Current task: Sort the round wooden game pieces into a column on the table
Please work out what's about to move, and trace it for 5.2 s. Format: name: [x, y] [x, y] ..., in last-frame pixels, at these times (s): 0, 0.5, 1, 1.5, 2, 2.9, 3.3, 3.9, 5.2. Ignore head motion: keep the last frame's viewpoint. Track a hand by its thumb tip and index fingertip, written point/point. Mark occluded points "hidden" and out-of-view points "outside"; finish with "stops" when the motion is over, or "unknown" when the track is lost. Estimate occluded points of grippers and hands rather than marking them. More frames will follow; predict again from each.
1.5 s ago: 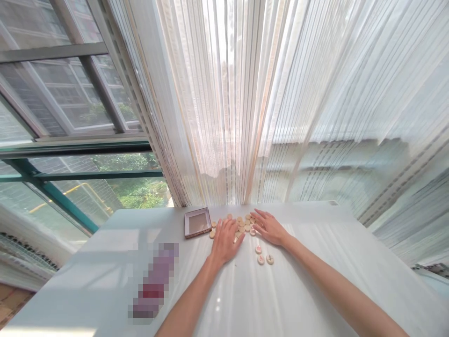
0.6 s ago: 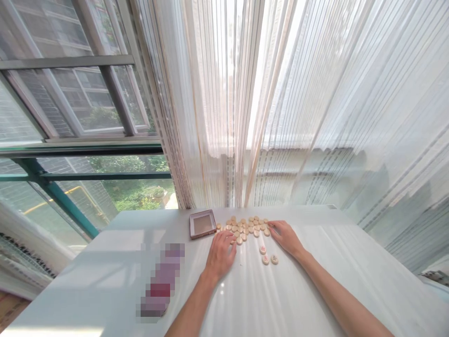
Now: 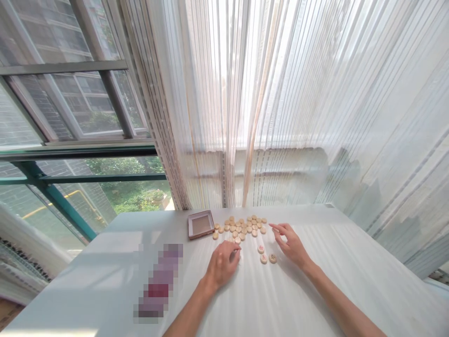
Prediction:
round wooden piece with red character: hidden [241, 281] [244, 278] [244, 269] [241, 261] [241, 265] [243, 267] [242, 267] [242, 263]
left hand: [238, 250]/[242, 251] [234, 274]/[239, 275] [238, 285]/[244, 279] [242, 274]/[244, 270] [241, 264]/[244, 259] [241, 273]/[241, 266] [242, 272]/[242, 264] [244, 275]/[241, 266] [241, 268]/[243, 261]
right hand: [276, 230]/[268, 225] [247, 285]/[246, 287] [249, 283]/[247, 282] [247, 270]/[245, 270] [246, 261]/[242, 261] stops

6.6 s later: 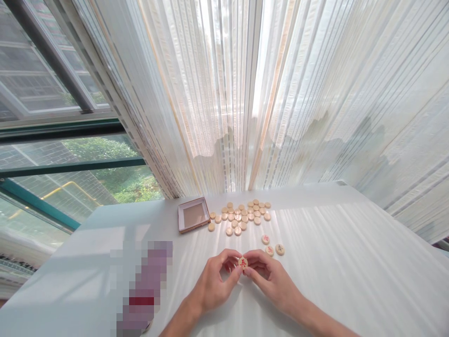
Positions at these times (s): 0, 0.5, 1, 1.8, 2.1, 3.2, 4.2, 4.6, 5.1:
left hand: [242, 268]/[243, 260] [245, 272]/[238, 270] [241, 261]/[241, 263] [244, 269]/[243, 260] [246, 276]/[247, 267] [243, 269]/[243, 260] [242, 271]/[243, 259] [244, 277]/[245, 265] [245, 276]/[245, 264]
right hand: [245, 267]/[242, 262] [243, 277]/[240, 275] [244, 268]/[240, 265] [247, 265]/[241, 262] [244, 266]/[246, 269] [246, 268]/[243, 266] [247, 267]/[243, 267] [244, 268]/[244, 269] [247, 265]/[246, 268]

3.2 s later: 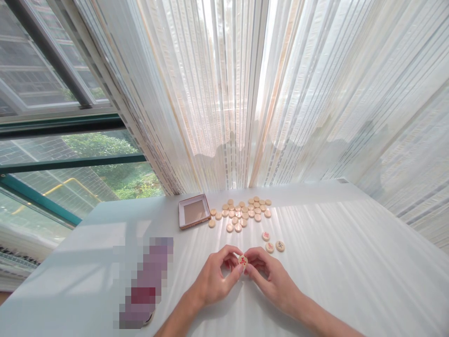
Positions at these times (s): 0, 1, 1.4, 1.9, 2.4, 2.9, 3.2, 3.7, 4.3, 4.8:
right hand: [247, 265]/[243, 263] [247, 264]/[244, 263] [245, 265]/[245, 265] [248, 262]/[246, 265] [245, 267]/[242, 266] [243, 274]/[241, 268] [243, 270]/[242, 268] [244, 267]/[242, 266] [245, 262]/[247, 266] [248, 263]/[245, 263]

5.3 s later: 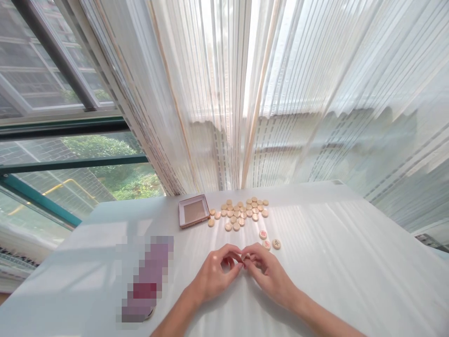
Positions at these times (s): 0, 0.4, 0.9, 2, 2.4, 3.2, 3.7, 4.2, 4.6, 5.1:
round wooden piece with red character: [246, 261] [247, 257] [273, 266] [270, 259] stops
left hand: [240, 264]/[242, 256] [238, 257]/[240, 256] [238, 258]/[240, 258] [237, 258]/[240, 258] [238, 258]/[240, 258] [225, 230]/[228, 229] [218, 228]/[222, 223] [216, 240]/[221, 232] [228, 254]/[234, 251] [241, 237]/[246, 236]
right hand: [246, 259]/[241, 258] [247, 262]/[243, 254] [279, 272]/[268, 266] [277, 265]/[269, 262] [277, 265]/[269, 261] [279, 265]/[271, 262] [284, 270]/[274, 271] [280, 274]/[270, 275] [248, 237]/[243, 206] [248, 224]/[244, 199]

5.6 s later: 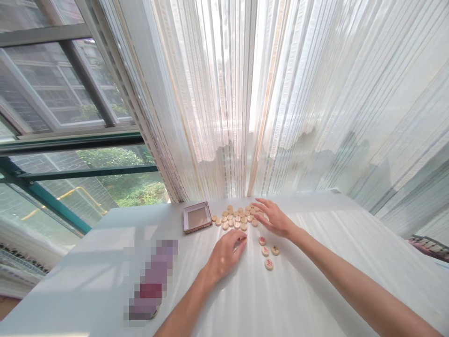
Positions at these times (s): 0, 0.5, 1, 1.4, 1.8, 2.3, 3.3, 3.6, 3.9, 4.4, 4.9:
left hand: [243, 242]/[248, 239] [240, 273]/[245, 274] [240, 272]/[241, 271] [243, 277]/[244, 271] [240, 274]/[245, 265] [241, 273]/[245, 264] [241, 272]/[248, 266] stops
right hand: [255, 214]/[252, 205] [245, 267]/[245, 273] [252, 276]/[245, 272] [252, 274]/[245, 274] [252, 273]/[244, 273] [252, 271]/[245, 274] [250, 270]/[245, 269] [249, 267]/[246, 271] [250, 268]/[247, 270] [248, 273]/[247, 269] [247, 276]/[246, 270]

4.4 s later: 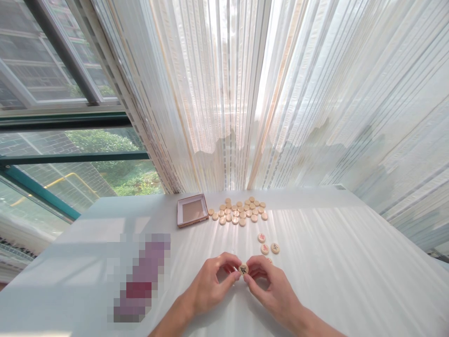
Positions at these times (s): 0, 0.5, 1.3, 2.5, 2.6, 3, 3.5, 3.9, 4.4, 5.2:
round wooden piece with black character: [243, 270] [243, 270] [242, 267] [244, 274] [245, 276] [245, 279] [243, 273] stops
left hand: [240, 273]/[244, 266] [240, 273]/[244, 268] [240, 274]/[242, 264] [242, 284]/[246, 272] [240, 285]/[246, 273] [241, 287]/[246, 278] [242, 283]/[247, 272] [240, 277]/[244, 269] [242, 276]/[240, 274] [237, 275]/[242, 267]
right hand: [246, 274]/[245, 270] [245, 277]/[244, 270] [246, 274]/[242, 268] [243, 278]/[244, 276] [243, 279]/[245, 278] [243, 276]/[248, 283] [247, 273]/[244, 276] [247, 276]/[243, 271] [246, 282]/[241, 279] [246, 278]/[241, 272]

